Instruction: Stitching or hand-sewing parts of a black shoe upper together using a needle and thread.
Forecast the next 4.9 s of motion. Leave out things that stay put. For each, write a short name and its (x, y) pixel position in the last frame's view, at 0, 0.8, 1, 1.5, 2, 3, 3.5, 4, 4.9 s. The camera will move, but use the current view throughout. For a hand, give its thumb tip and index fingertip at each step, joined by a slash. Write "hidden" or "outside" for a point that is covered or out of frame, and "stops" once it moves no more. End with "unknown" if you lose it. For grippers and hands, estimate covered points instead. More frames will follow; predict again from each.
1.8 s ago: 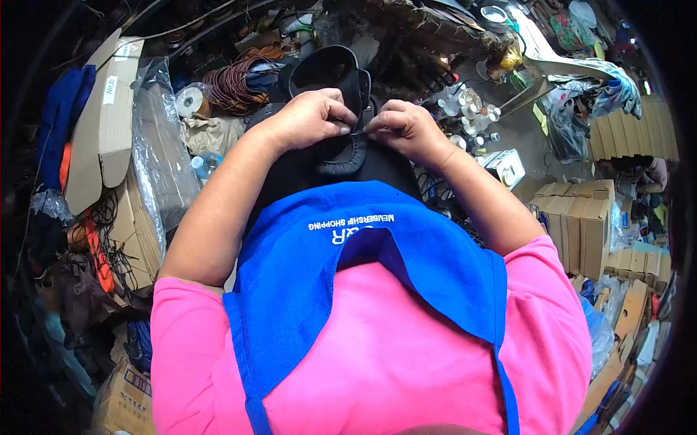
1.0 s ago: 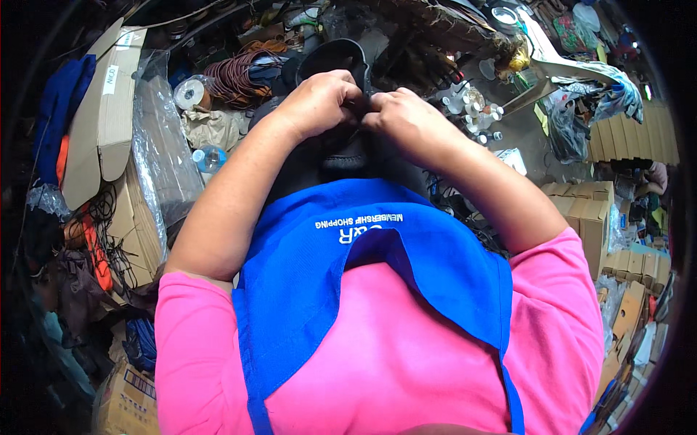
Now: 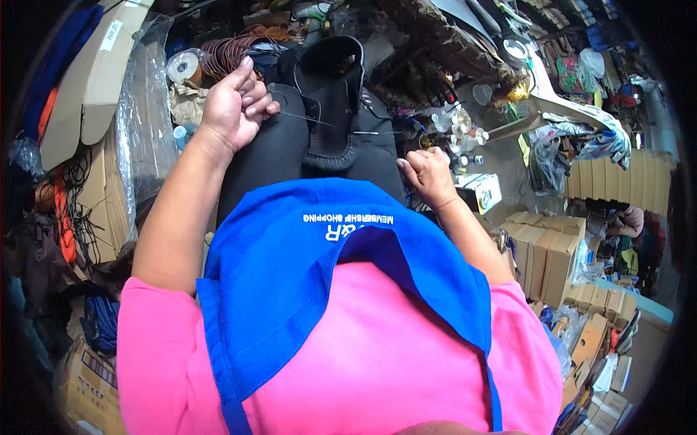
black leather shoe upper: (330, 103) (337, 106) (341, 109) (336, 106) (342, 106) stops
black thread with needles: (346, 129) (364, 141) (373, 134) (370, 154) (367, 135) (366, 133) (353, 133) stops
left hand: (248, 57)/(233, 91) (356, 94)/(363, 79) (357, 110)/(366, 90) (349, 108)/(354, 98) (344, 121)/(356, 104) (345, 129)/(362, 112) (314, 91)/(330, 70) (309, 135)/(321, 127) (322, 135)/(334, 132)
right hand: (398, 161)/(412, 166) (452, 147)/(428, 144) (397, 136)/(398, 132) (383, 167)/(398, 166) (390, 150)/(375, 133) (382, 140)/(373, 132) (373, 146)/(366, 131) (377, 154)/(363, 139) (378, 141)/(362, 130)

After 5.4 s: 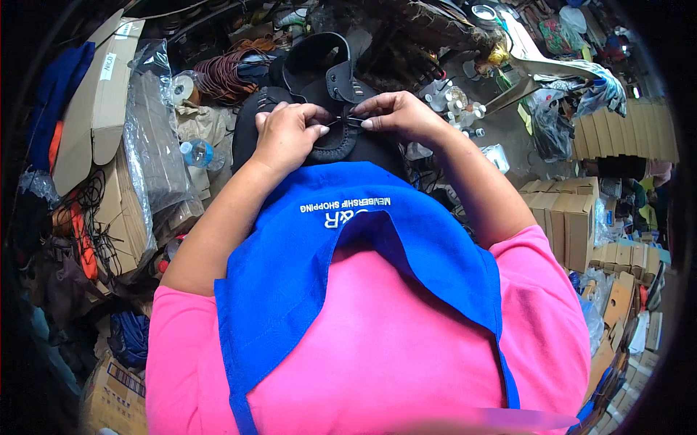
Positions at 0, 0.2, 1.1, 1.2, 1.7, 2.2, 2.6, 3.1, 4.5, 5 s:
black thread with needles: (344, 119) (344, 118) (344, 116) (344, 117) (358, 110) (341, 120) (349, 101) (346, 119) (341, 107) (350, 119)
left hand: (319, 131)/(321, 118) (317, 124)/(321, 116) (318, 123)/(314, 120) (318, 122)/(316, 118) (330, 124)/(331, 118) (301, 130)/(309, 128) (359, 124)/(358, 133) (217, 114)/(217, 108) (327, 112)/(332, 104) (315, 135)/(313, 86)
right hand: (366, 126)/(353, 114) (365, 126)/(354, 115) (366, 111)/(373, 110) (364, 116)/(368, 112) (393, 82)/(394, 76) (386, 117)/(375, 112) (364, 64)/(352, 71) (417, 134)/(415, 129) (359, 124)/(356, 122) (363, 122)/(362, 118)

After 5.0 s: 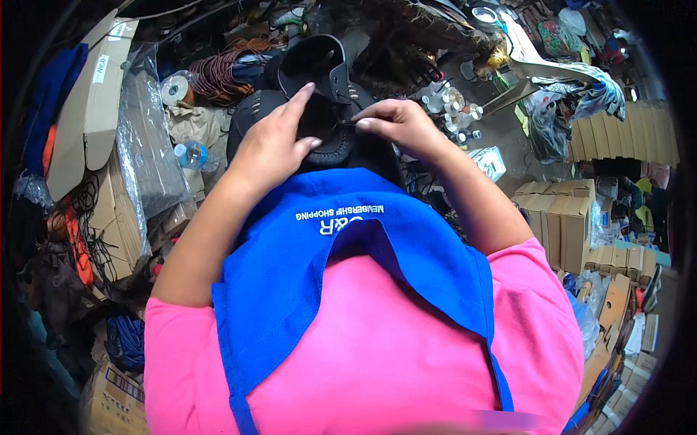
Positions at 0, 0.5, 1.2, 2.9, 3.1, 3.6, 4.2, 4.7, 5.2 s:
left hand: (311, 139)/(309, 89) (244, 90)/(250, 89) (204, 120)/(202, 107) (337, 106)/(340, 88) (336, 108)/(342, 96) (336, 109)/(347, 97) (336, 109)/(348, 98) (340, 108)/(350, 97) (334, 113)/(348, 97)
right hand: (360, 126)/(358, 121) (393, 109)/(389, 111) (423, 98)/(407, 107) (381, 122)/(363, 113) (382, 118)/(365, 111) (378, 116)/(363, 110) (377, 110)/(362, 106) (377, 119)/(359, 111) (369, 117)/(357, 113)

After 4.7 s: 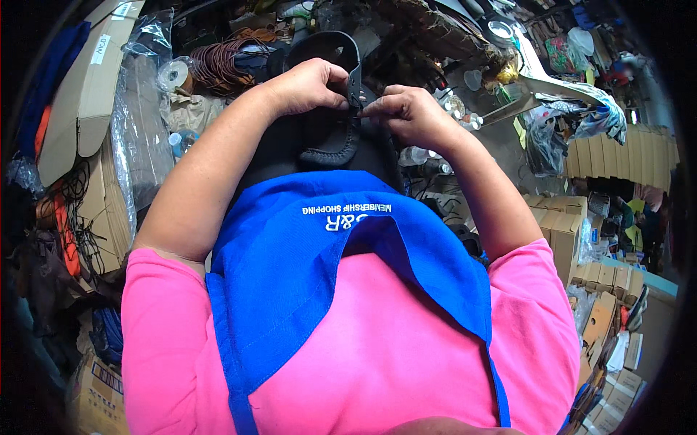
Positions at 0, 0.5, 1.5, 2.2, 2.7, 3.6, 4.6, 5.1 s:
black thread with needles: (359, 114) (355, 116) (337, 117) (343, 119) stops
left hand: (345, 109)/(357, 98) (339, 113)/(354, 99) (307, 129)/(311, 119) (313, 123)/(322, 113) (314, 126)/(324, 118) (315, 126)/(324, 119) (319, 127)/(323, 114) (324, 125)/(328, 109)
right hand: (383, 123)/(365, 114) (375, 121)/(363, 115) (371, 134)/(358, 120) (375, 122)/(358, 116) (374, 123)/(358, 117) (374, 123)/(358, 116) (368, 126)/(355, 112) (357, 124)/(355, 117)

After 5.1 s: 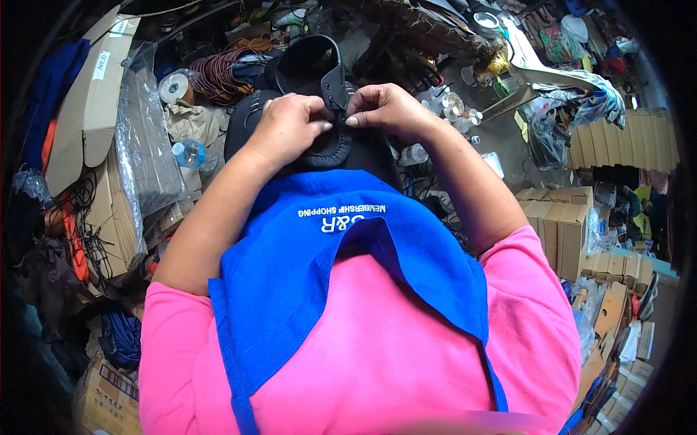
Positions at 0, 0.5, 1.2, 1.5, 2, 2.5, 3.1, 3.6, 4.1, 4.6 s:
left hand: (319, 128)/(322, 112) (302, 114)/(302, 99) (260, 62)/(251, 89) (242, 61)/(253, 79) (261, 95)/(264, 93) (308, 129)/(310, 110) (314, 131)/(313, 118) (327, 127)/(324, 117) stops
right hand: (351, 125)/(349, 118) (390, 124)/(390, 131) (368, 146)/(387, 151) (373, 142)/(374, 157) (384, 122)/(384, 95) (361, 127)/(361, 116) (357, 126)/(359, 121) (353, 122)/(356, 119) (349, 121)/(353, 117) (378, 134)/(384, 132)

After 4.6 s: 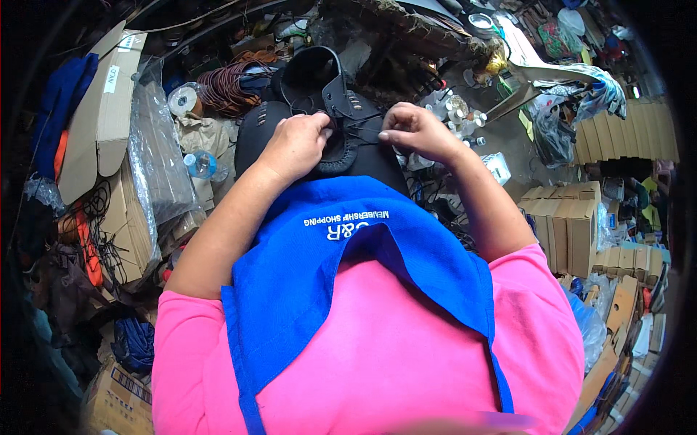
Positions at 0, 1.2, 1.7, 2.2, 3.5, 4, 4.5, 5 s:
black thread with needles: (355, 133) (348, 123) (346, 126) (355, 121) (338, 117) (353, 130) (337, 129) (340, 129)
left hand: (327, 133)/(325, 129) (284, 109)/(289, 112) (198, 141)/(198, 140) (337, 113)/(331, 82) (333, 125)/(337, 113) (312, 153)/(312, 123) (294, 162)/(297, 144) (264, 80)/(263, 107)
right hand: (382, 140)/(388, 137) (403, 63)/(391, 68) (466, 92)/(462, 92) (371, 116)/(364, 113) (355, 129)/(355, 129) (363, 130)/(365, 129) (376, 126)/(383, 122) (376, 142)/(393, 145)

